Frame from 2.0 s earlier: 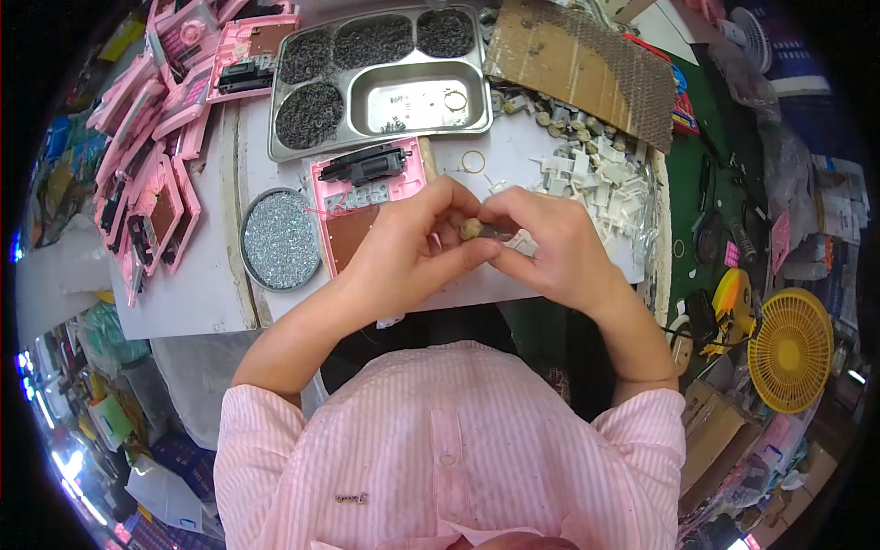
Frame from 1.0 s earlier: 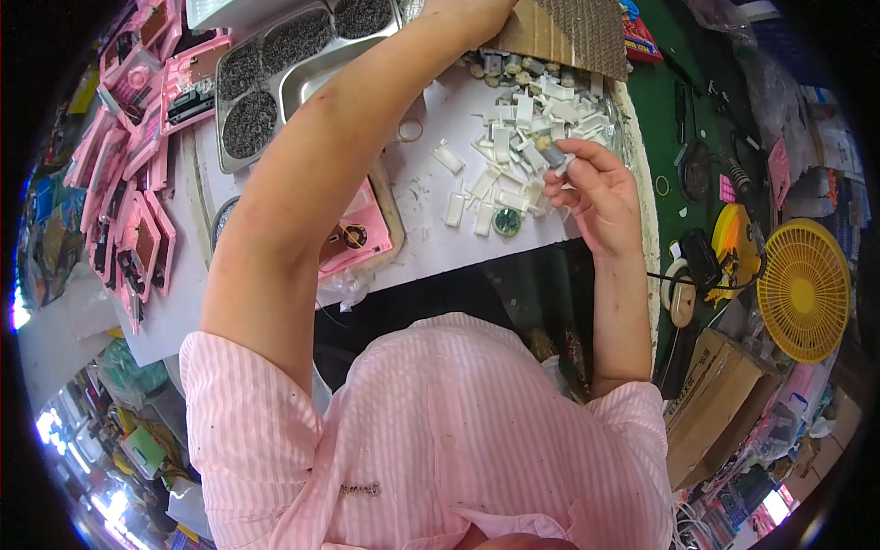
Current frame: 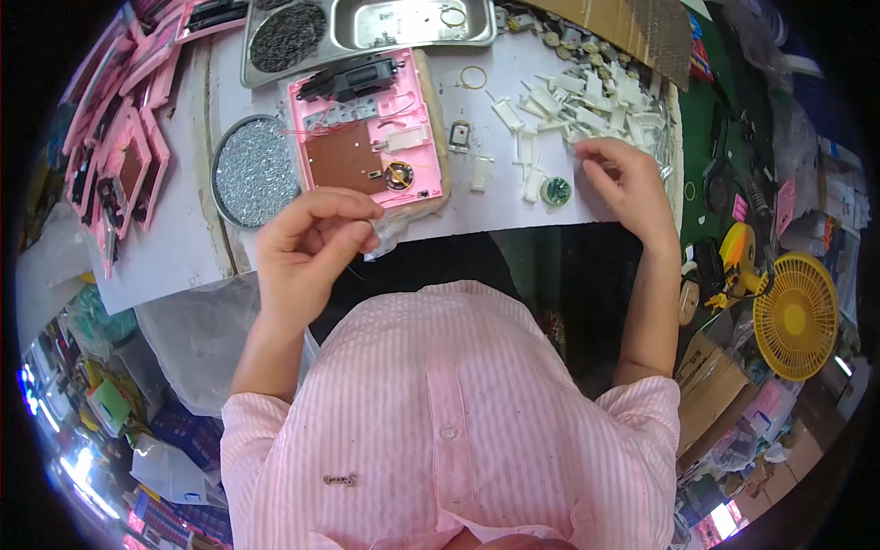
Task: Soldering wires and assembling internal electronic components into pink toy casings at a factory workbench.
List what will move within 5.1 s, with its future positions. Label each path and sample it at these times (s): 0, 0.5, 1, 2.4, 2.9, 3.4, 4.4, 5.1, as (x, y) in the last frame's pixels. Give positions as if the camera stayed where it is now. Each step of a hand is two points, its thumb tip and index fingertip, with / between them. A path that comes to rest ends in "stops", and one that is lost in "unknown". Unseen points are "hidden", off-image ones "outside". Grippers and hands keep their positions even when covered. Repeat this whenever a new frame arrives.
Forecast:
small silver motor: (459, 135) (470, 136) (523, 210) (542, 215) (493, 224) (502, 234) (463, 250) (528, 159)
thin red wire: (305, 132) (305, 132) (305, 132) (305, 132) (305, 132) (305, 132) (305, 132) (334, 128)
left hand: (360, 232)/(363, 211) (402, 243)/(397, 227) (489, 234)/(486, 228) (472, 251)/(478, 236) (471, 249)/(465, 209) (459, 256)/(461, 237) (442, 253)/(437, 238) (386, 122)/(384, 108)
right hand: (589, 166)/(582, 153) (486, 144)/(482, 116) (530, 223)/(511, 194) (544, 232)/(535, 185) (497, 243)/(478, 195) (484, 247)/(485, 196) (469, 266)/(463, 241) (525, 176)/(535, 146)

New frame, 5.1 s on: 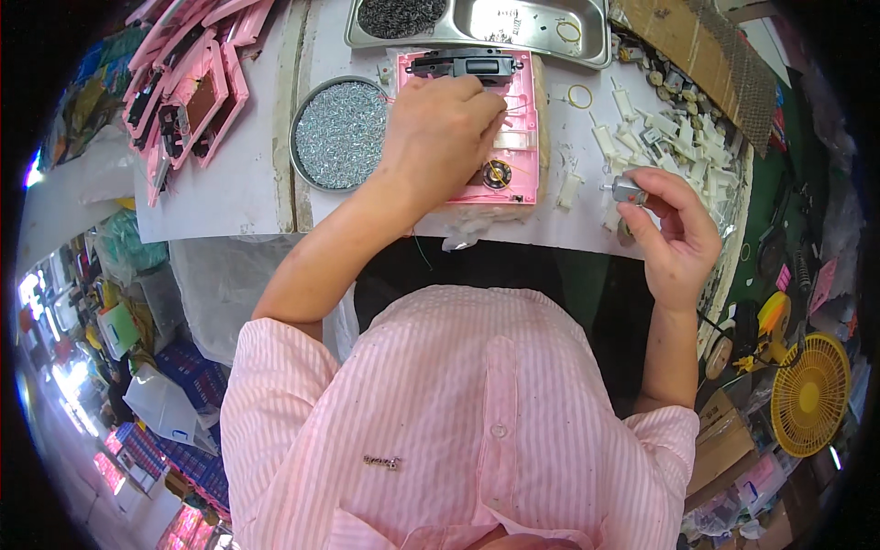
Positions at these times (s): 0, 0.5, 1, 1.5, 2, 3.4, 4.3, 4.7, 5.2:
small silver motor: (627, 191) (521, 115) (526, 101) (522, 102) hidden hidden hidden hidden hidden
thin red wire: (436, 107) (460, 112) (454, 110) (456, 110) hidden hidden hidden hidden hidden
thin white wire: hidden (433, 110) (431, 100) (431, 100) hidden (510, 93) (519, 91) (517, 102) hidden
left hand: (495, 117)/(496, 103) (435, 116)/(434, 110) (441, 116)/(437, 105) (442, 116)/(436, 105) (474, 74)/(464, 62) (474, 113)/(466, 100) (476, 115)/(470, 104) (450, 111)/(441, 94) (512, 110)/(522, 104)
right hand: (619, 206)/(635, 180) (530, 123)/(538, 104) (537, 114)/(541, 94) (533, 116)/(534, 90) (483, 111)/(479, 92) (499, 96)/(515, 94) (501, 110)/(511, 99) (506, 113)/(516, 104) (525, 121)/(534, 109)

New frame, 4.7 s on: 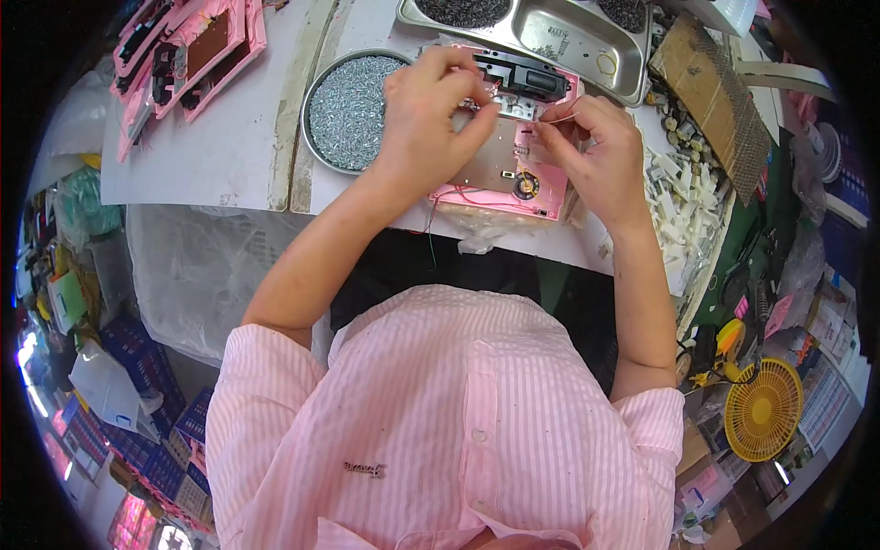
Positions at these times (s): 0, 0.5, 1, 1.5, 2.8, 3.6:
black soldering iron: hidden hidden (756, 322) (749, 370) (627, 219) (620, 227)
thin white wire: (554, 121) hidden hidden hidden (429, 77) (427, 77)
left hand: (485, 113)/(481, 94) (552, 128)/(558, 123) (505, 109)/(512, 104) (533, 130)/(531, 119) (544, 131)/(543, 120) (543, 130)/(542, 119)
right hand: (541, 128)/(552, 122) (568, 143)/(579, 134) (739, 324)/(745, 325) (745, 383)/(745, 374) (604, 210)/(626, 199) (591, 220)/(620, 208)

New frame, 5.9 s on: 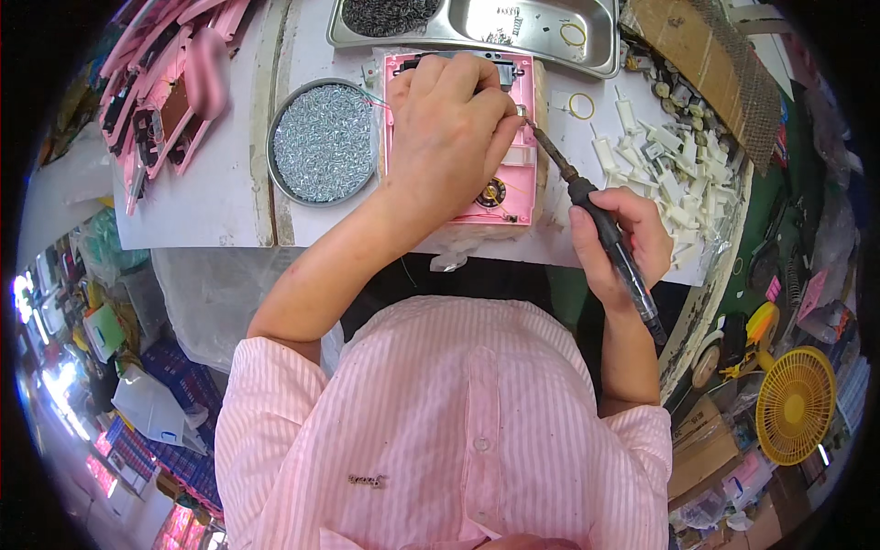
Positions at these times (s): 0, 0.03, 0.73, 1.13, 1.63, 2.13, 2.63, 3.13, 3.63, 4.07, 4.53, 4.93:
black soldering iron: (600, 220) (599, 220) (614, 226) (616, 218) (600, 208) (596, 213) (605, 215) (618, 221) (607, 222) (598, 222) (601, 223) (609, 223)
right hand: (569, 210)/(594, 197) (568, 210)/(594, 196) (584, 215)/(612, 203) (587, 207)/(614, 193) (568, 194)/(593, 180) (566, 197)/(590, 186) (573, 199)/(600, 187) (584, 205)/(611, 193) (573, 210)/(600, 196) (566, 211)/(591, 197) (572, 210)/(596, 197) (577, 209)/(604, 197)

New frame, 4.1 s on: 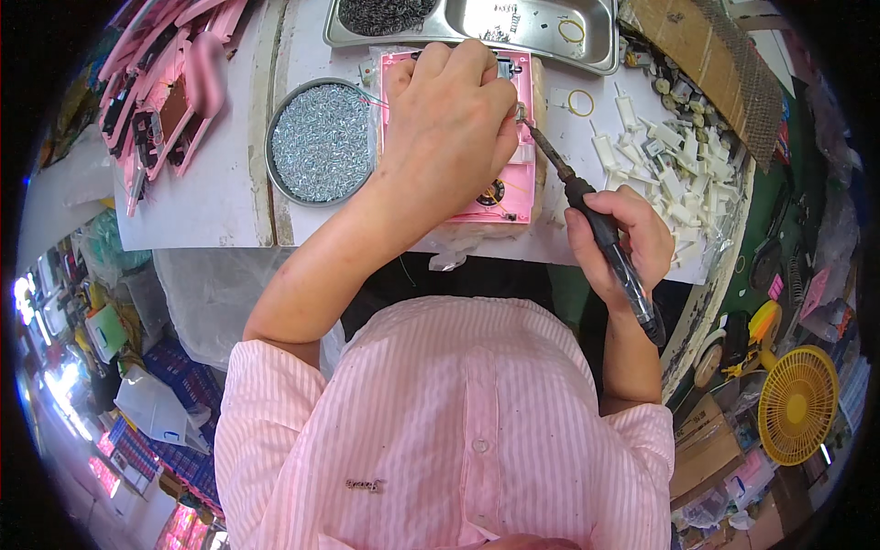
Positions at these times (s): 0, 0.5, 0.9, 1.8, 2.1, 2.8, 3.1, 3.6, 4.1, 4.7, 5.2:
black soldering iron: (598, 220) (601, 222) (609, 222) (597, 107) (538, 56) (591, 180) (576, 174) (570, 171) (579, 174) (565, 164) (571, 165)
thin red wire: hidden hidden hidden (482, 106) (475, 99) (469, 85) (468, 85) (467, 85) (469, 86) (464, 87) (458, 89)
left hand: (508, 119)/(502, 108) (508, 119)/(502, 108) (508, 119)/(502, 109) (477, 106)/(470, 104) (474, 105)/(468, 100) (455, 102)/(444, 97) unknown
right hand: (566, 209)/(591, 195) (572, 209)/(596, 195) (577, 208)/(604, 195) (554, 124)/(595, 77) (486, 84)/(520, 15) (560, 176)/(585, 155) (544, 173)/(568, 153) (541, 165)/(561, 144) (547, 174)/(566, 152) (536, 165)/(550, 142) (542, 166)/(558, 142)

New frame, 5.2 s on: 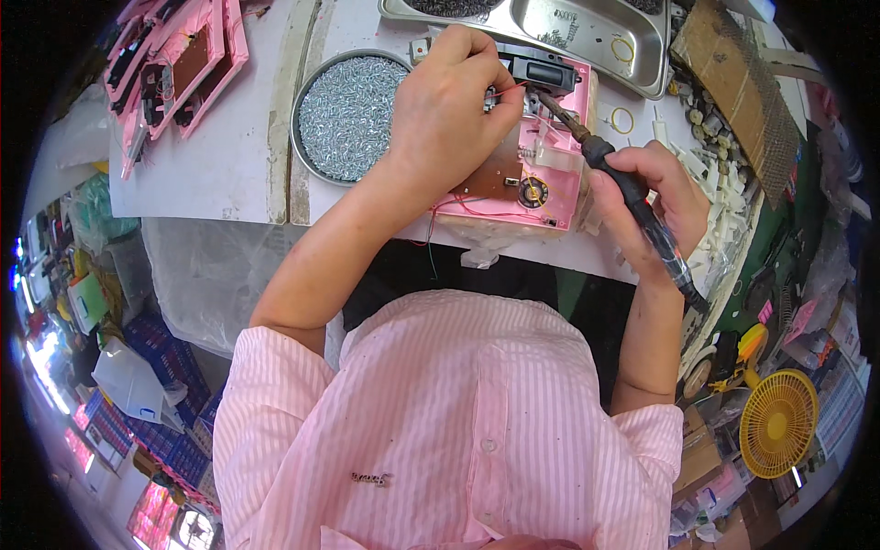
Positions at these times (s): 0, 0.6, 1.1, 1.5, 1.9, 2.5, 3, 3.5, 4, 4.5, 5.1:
black soldering iron: (622, 183) (664, 221) (688, 235) (676, 241) (648, 235) (644, 232) (645, 236) (638, 238) (641, 237) (652, 239) (658, 241)
left hand: (516, 95)/(501, 89) (514, 91)/(500, 83) (541, 135)/(557, 116) (563, 140)/(568, 133) (554, 130)/(555, 118) stops
right hand: (592, 178)/(615, 159) (641, 213)/(667, 201) (663, 225)/(691, 214) (652, 233)/(679, 223) (622, 225)/(648, 215) (616, 223)/(643, 214) (616, 224)/(643, 218) (613, 224)/(634, 220) (615, 225)/(635, 220) (627, 228)/(651, 221) (633, 232)/(659, 225)

